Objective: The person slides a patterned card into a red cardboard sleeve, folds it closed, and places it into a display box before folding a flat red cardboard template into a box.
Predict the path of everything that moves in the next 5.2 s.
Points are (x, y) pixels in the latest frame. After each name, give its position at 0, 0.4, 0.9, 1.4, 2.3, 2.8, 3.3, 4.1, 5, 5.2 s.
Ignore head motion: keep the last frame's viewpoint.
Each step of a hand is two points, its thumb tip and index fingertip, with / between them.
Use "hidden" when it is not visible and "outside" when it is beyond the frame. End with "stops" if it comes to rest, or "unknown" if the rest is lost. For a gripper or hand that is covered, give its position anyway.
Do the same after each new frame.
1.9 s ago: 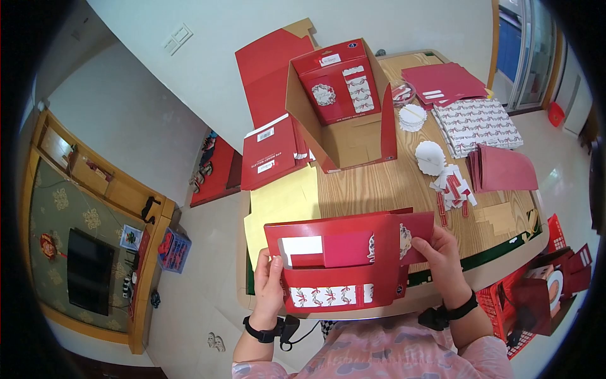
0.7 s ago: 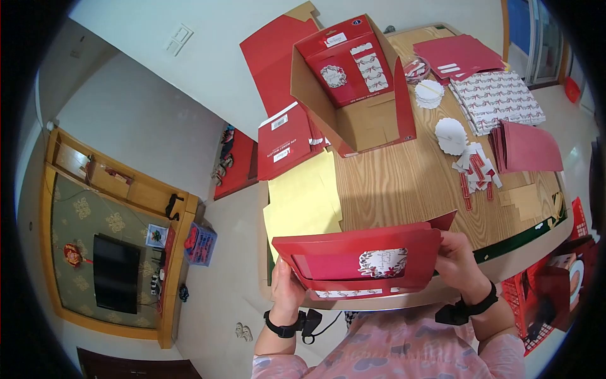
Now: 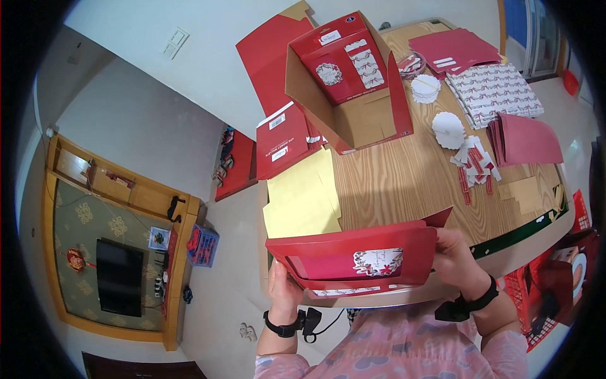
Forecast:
red cardboard sleeve with windows: (354, 260) (360, 256) (356, 249) (355, 243) (355, 161) (374, 156) (399, 172) (387, 177) (382, 215) (385, 217)
dark red envelopes with white wreath tag: (362, 263) (364, 263) (359, 248) (350, 246) (334, 155) (359, 153) (372, 197) (363, 208) hidden hidden
left hand: (272, 261)/(291, 241) (284, 268)/(300, 245) (307, 257)/(302, 243) (310, 264)/(293, 234) (304, 186)/(310, 168) (325, 194)/(334, 175) (359, 210)/(357, 189) (364, 222)/(350, 180) (353, 233)/(362, 205) (349, 240)/(364, 204)
right hand: (417, 255)/(405, 241) (413, 258)/(403, 249) (426, 231)/(415, 223) (420, 254)/(409, 230) (438, 137)/(440, 112) (420, 188)/(418, 166) (424, 180)/(421, 158) (428, 198)/(423, 151) (420, 197)/(422, 184) (415, 201)/(425, 183)

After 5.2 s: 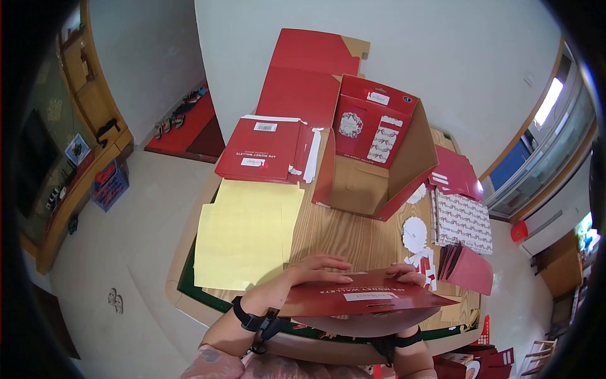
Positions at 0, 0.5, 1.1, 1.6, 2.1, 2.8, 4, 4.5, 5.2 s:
red cardboard sleeve with windows: (362, 296) (361, 298) (364, 264) (370, 266) (366, 313) (360, 312) (363, 305) stops
left hand: (327, 307)/(350, 278) (332, 304)/(350, 283) (328, 279)/(308, 222) (339, 297)/(361, 268) (329, 331)/(329, 331) (323, 349)/(330, 345) (330, 335)/(347, 322) (325, 336)/(338, 328) (323, 330)/(332, 324)
right hand: (388, 290)/(402, 280) (384, 295)/(402, 283) (388, 276)/(399, 256) (388, 284)/(404, 257) (425, 350)/(448, 339) (357, 351)/(355, 333) (361, 336)/(361, 326) (357, 335)/(353, 316) (395, 317)/(402, 288)

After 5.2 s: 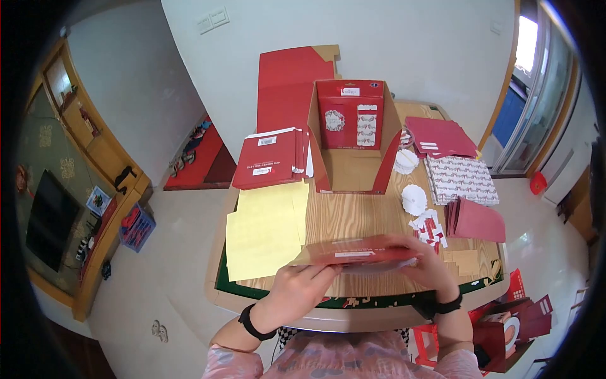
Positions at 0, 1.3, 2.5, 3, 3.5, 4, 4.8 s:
red cardboard sleeve with windows: (356, 254) (341, 225) (345, 230) (358, 222) (357, 221) (363, 226) (364, 229)
dark red envelopes with white wreath tag: hidden (324, 237) (327, 238) (330, 239) (329, 239) (333, 244) (333, 246)
left hand: (330, 281)/(333, 272) (324, 224)/(326, 215) (316, 226)/(317, 213) (327, 242)/(331, 224) (332, 241)/(334, 224) (337, 246)/(340, 228) (337, 248)/(341, 229)
right hand: (396, 266)/(394, 237) (388, 219)/(399, 187) (402, 208)/(405, 193) (383, 240)/(384, 222) (391, 229)/(390, 216) (390, 233)/(391, 223) (389, 234)/(390, 227)

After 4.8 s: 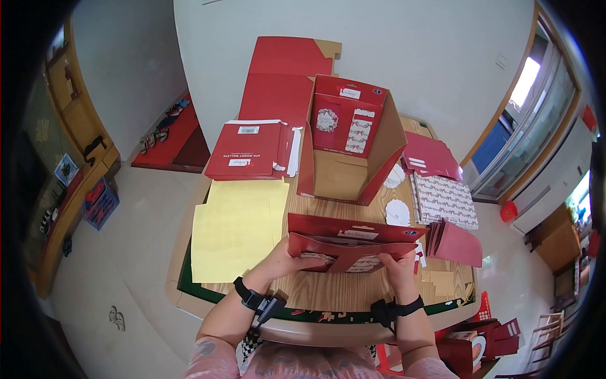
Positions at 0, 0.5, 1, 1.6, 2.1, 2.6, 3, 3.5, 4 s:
red cardboard sleeve with windows: (352, 244) (345, 237) (345, 240) (341, 237) (332, 251) (332, 252) stops
left hand: (322, 262)/(327, 241) (305, 234)/(312, 230) (302, 235)/(310, 227) (295, 231)/(298, 217) (297, 233)/(293, 216) (296, 232)/(294, 218) stops
right hand: (378, 252)/(379, 244) (385, 238)/(382, 229) (393, 238)/(389, 229) (395, 238)/(400, 221) (375, 239)/(381, 223) (376, 238)/(381, 224) (376, 240)/(381, 225) (376, 239)/(381, 225) (377, 239)/(382, 233)

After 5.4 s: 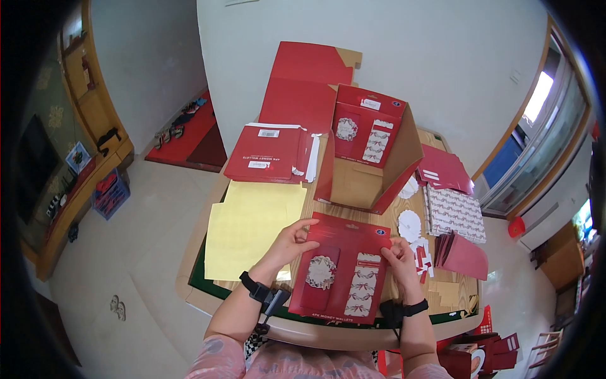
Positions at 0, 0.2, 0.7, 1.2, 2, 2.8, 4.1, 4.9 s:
red cardboard sleeve with windows: (343, 268) (342, 269) (341, 271) (341, 282) (341, 292) (341, 292) (335, 320) (333, 324)
dark red envelopes with white wreath tag: (321, 274) (320, 274) (319, 277) (321, 287) (321, 295) (321, 295) (314, 324) (312, 331)
left hand: (315, 245)/(318, 220) (319, 247)/(323, 222) (318, 252)/(320, 230) (317, 259)/(320, 241) (320, 267)/(329, 251) (320, 265)/(326, 253) (319, 296)/(323, 282) (316, 306)/(322, 294)
right hand: (384, 249)/(386, 241) (383, 251)/(388, 236) (373, 261)/(379, 237) (374, 267)/(379, 247) (369, 273)/(365, 255) (367, 272)/(366, 257) (364, 305)/(363, 290) (363, 311)/(358, 299)

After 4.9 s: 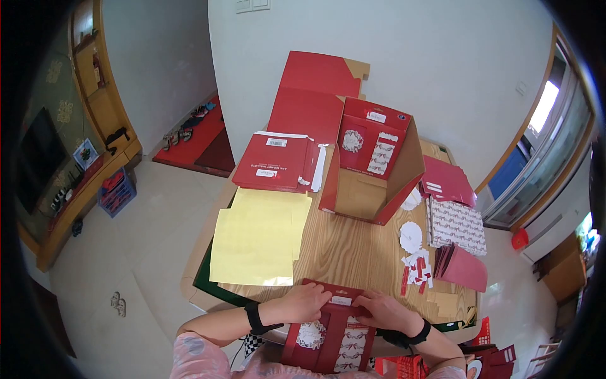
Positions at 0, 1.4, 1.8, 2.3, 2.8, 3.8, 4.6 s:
right hand: (361, 318)/(357, 306) (357, 317)/(359, 307) (358, 316)/(360, 306) (359, 317)/(360, 305) (364, 317)/(365, 306) (353, 315)/(357, 303) (369, 312)/(374, 300)

